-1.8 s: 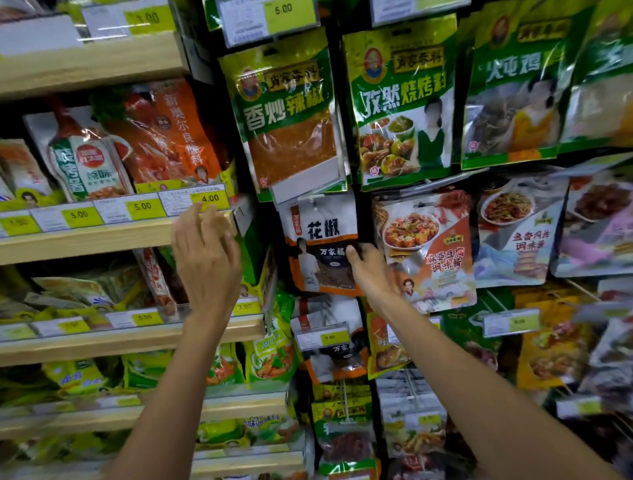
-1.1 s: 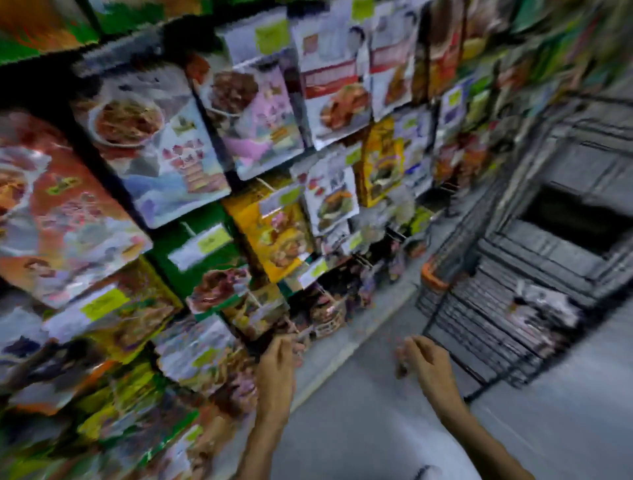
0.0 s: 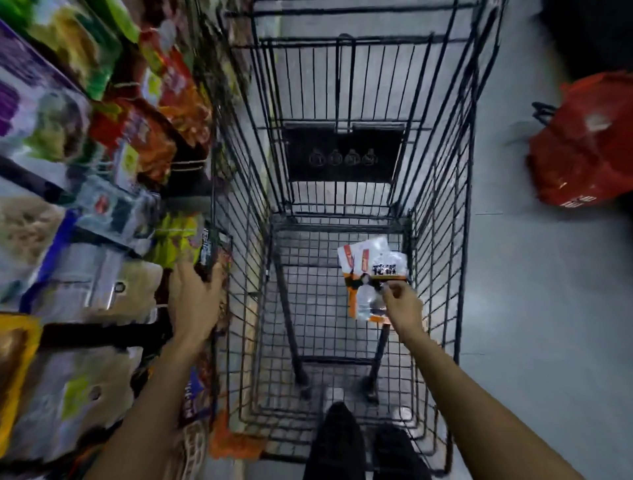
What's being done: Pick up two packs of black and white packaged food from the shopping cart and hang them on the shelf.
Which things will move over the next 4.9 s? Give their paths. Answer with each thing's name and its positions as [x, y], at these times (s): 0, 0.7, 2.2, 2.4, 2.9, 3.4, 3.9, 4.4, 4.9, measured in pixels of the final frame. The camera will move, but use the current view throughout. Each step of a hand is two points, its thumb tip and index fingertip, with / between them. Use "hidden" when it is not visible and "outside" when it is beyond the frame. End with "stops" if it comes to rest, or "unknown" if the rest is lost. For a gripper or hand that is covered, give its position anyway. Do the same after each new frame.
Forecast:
black and white peppercorn packet: [381, 286] [376, 284] [392, 288] [392, 286] [381, 278] [361, 290] outside hidden hidden
black and white peppercorn packet: [356, 262] [356, 262] [362, 268] [357, 265] [310, 261] [243, 293] outside hidden hidden
left hand: [217, 263]/[190, 249] [221, 266]/[211, 262] [357, 275]/[345, 275] [354, 275]/[351, 272] [310, 273]/[302, 268] [247, 326]/[228, 316] outside unknown
right hand: [385, 286]/[383, 288] [367, 299]/[398, 300] [395, 303]/[400, 296] [396, 301]/[401, 296] [385, 296]/[391, 293] [371, 307]/[381, 299] outside unknown

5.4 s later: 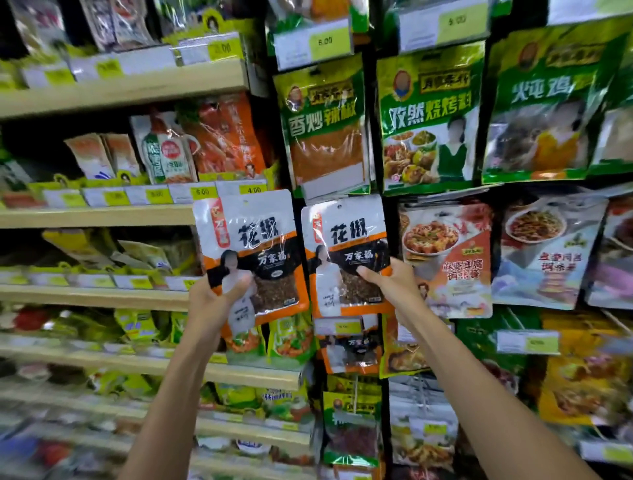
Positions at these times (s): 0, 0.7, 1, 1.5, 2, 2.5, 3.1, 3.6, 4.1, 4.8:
black and white peppercorn packet: [347, 255] [347, 256] [347, 255] [351, 248] [338, 208] hidden hidden hidden hidden hidden
black and white peppercorn packet: [250, 261] [252, 259] [253, 262] [274, 273] [331, 279] [342, 256] [343, 250] [345, 244] stops
left hand: [249, 277]/[244, 267] [248, 276]/[241, 266] [252, 279]/[244, 264] [272, 292]/[266, 280] [272, 247]/[269, 241] [264, 208]/[262, 197] [263, 211]/[260, 197] [287, 246]/[282, 231] [330, 229]/[313, 228] [327, 230]/[309, 226]
right hand: [358, 265]/[361, 260] [356, 265]/[369, 257] [356, 264]/[370, 254] [375, 265]/[380, 260] [347, 283]/[345, 283] [356, 258]/[355, 264] [357, 253]/[356, 255] [364, 266]/[386, 253] [363, 225]/[389, 224] [361, 224]/[382, 220]

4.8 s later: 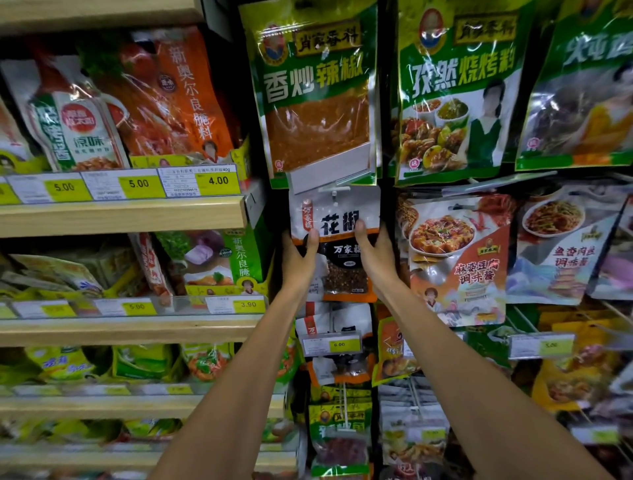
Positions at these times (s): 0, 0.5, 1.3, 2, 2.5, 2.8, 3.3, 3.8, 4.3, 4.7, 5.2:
black and white peppercorn packet: [336, 245] [337, 247] [337, 245] [316, 246] [316, 246] [316, 246] [316, 246] [316, 246] [316, 246] [316, 246] hidden
red and white mapo tofu sauce packet: [455, 259] [455, 259] [455, 259] [450, 255] [446, 253] [442, 249] [440, 247] [451, 246] stops
left hand: [314, 228]/[289, 222] [315, 234]/[286, 225] [313, 254]/[284, 242] [445, 262]/[408, 231] [436, 261]/[408, 232] [434, 249]/[402, 227] [431, 247]/[399, 229] [459, 269]/[452, 259] outside outside outside
right hand: [357, 220]/[378, 213] [360, 224]/[379, 217] [368, 241]/[392, 223] [463, 269]/[477, 247] [467, 257]/[480, 236] [459, 247]/[479, 230] [457, 243]/[480, 229] [538, 253]/[530, 245] outside outside outside

